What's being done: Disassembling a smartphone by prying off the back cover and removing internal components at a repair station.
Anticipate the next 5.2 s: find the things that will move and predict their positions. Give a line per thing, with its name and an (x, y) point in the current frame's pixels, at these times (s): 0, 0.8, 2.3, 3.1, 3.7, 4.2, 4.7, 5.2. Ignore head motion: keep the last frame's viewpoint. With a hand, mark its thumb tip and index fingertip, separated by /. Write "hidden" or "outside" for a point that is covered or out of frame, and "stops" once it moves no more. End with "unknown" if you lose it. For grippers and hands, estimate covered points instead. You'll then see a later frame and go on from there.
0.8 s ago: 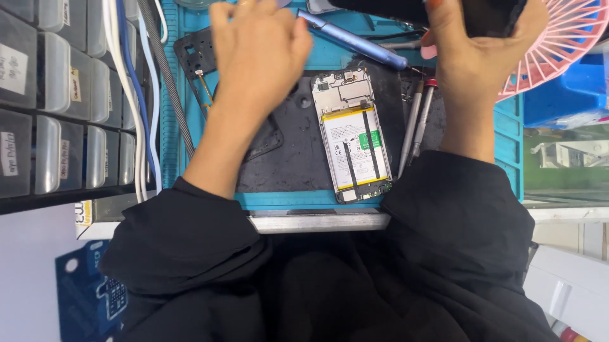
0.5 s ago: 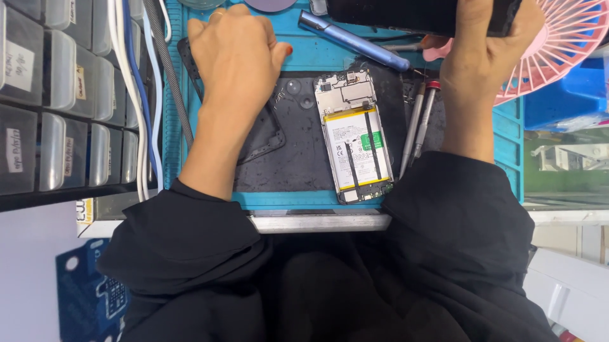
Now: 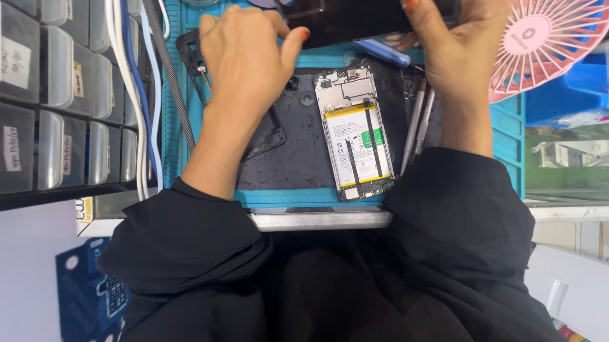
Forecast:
opened smartphone chassis with battery: (354, 133) (358, 136) (300, 106) (313, 107) (314, 106) (338, 104) (340, 69) (343, 55)
glossy dark phone back cover: (366, 19) hidden (272, 8) stops
worn black screen panel: hidden hidden (471, 105) (477, 119) (506, 103) stops
pair of silver precision screwdrivers: (418, 122) (418, 122) (418, 122) (418, 122) (469, 110) (441, 132) (429, 123) (417, 113)
left hand: (302, 31)/(285, 40) (349, 136)/(327, 78) (292, 95)/(308, 27) (301, 90)/(302, 65) (305, 90)/(297, 68) (338, 86)/(346, 42) (338, 56)/outside (322, 35)/outside

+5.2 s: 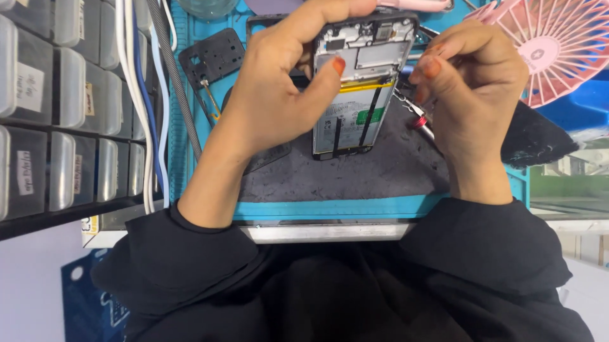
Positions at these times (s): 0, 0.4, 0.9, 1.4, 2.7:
left hand: (335, 59)/(366, 8) (348, 56)/(302, 70) (362, 72)/(330, 67) (359, 74)/(364, 19) (365, 71)/(370, 36)
right hand: (425, 56)/(438, 58) (432, 60)/(430, 64) (418, 72)/(426, 71) (419, 78)/(424, 75) (417, 74)/(445, 71)

